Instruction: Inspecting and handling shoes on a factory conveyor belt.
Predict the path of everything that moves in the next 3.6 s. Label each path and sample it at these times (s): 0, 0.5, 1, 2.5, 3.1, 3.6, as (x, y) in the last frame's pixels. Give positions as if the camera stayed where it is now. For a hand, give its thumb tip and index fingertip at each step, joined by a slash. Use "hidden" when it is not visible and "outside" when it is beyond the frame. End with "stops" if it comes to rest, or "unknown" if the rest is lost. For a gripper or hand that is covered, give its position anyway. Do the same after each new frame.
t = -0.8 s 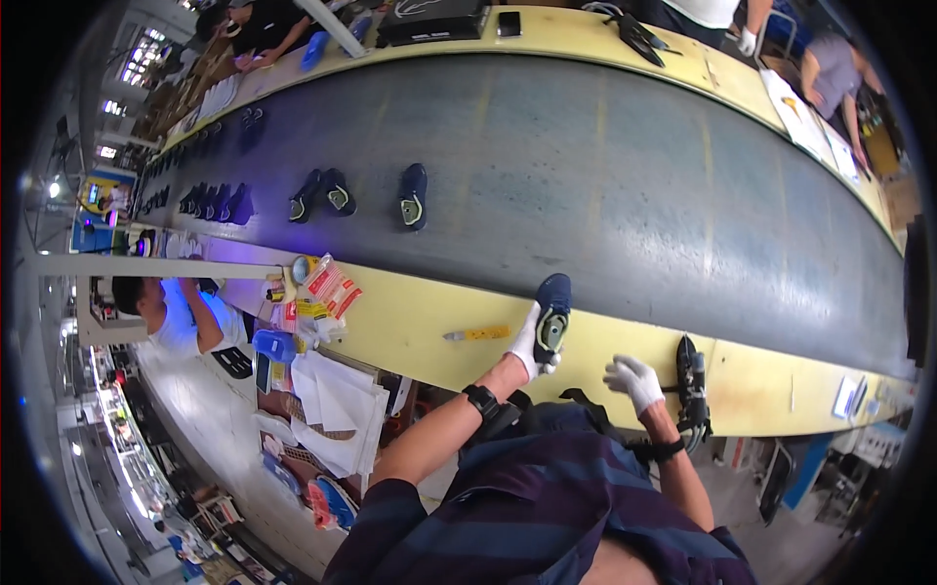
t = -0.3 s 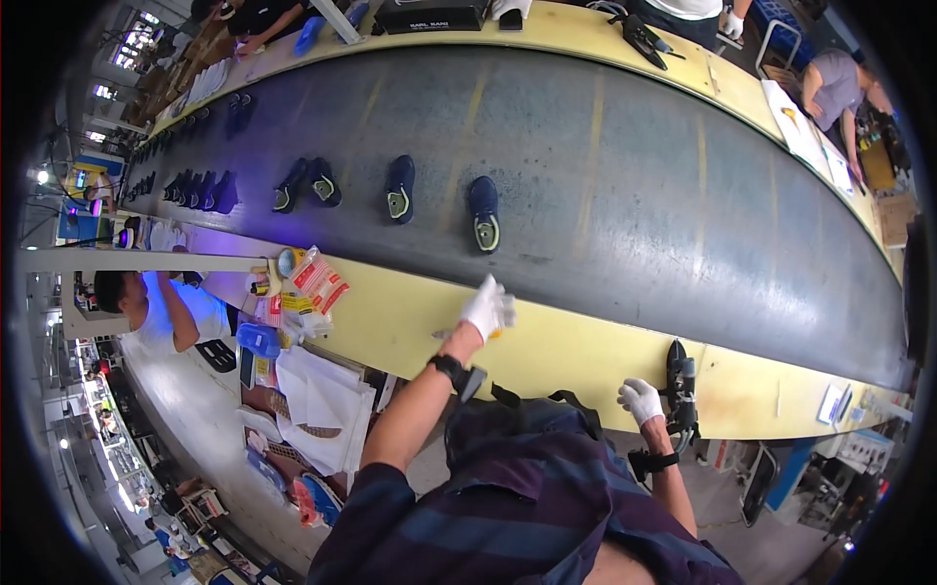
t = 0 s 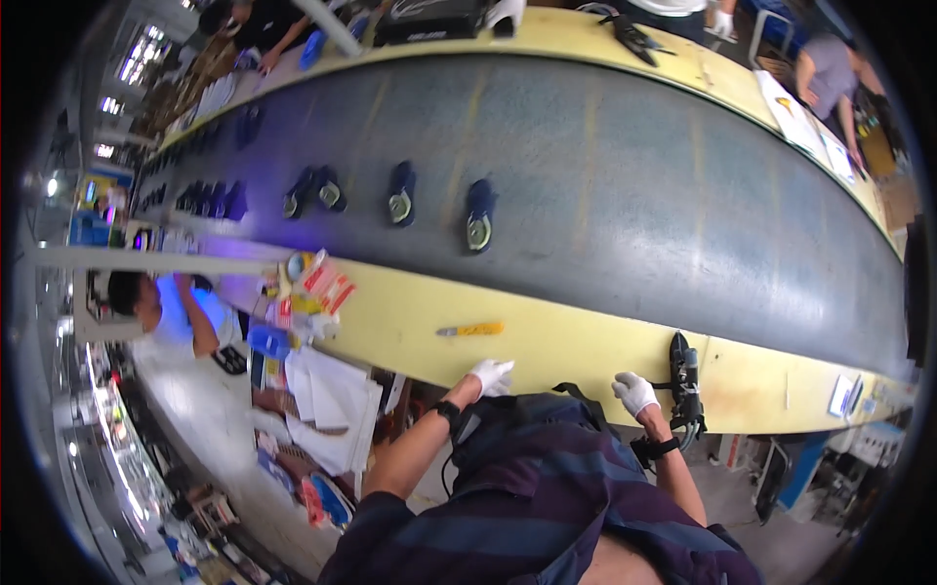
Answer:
yellow utility knife: (471, 331) (467, 336) (443, 334) (454, 335) (454, 335) hidden
left hand: (508, 362)/(508, 370) (478, 327)/(477, 349) (450, 332)/(434, 332) (526, 356)/(511, 346) (525, 361)/(503, 337) (520, 369)/(502, 342)
right hand: (612, 385)/(615, 379) (617, 403)/(620, 398) (624, 434)/(623, 432) (500, 501)/(502, 503) (541, 532)/(544, 536) (521, 524)/(528, 530)

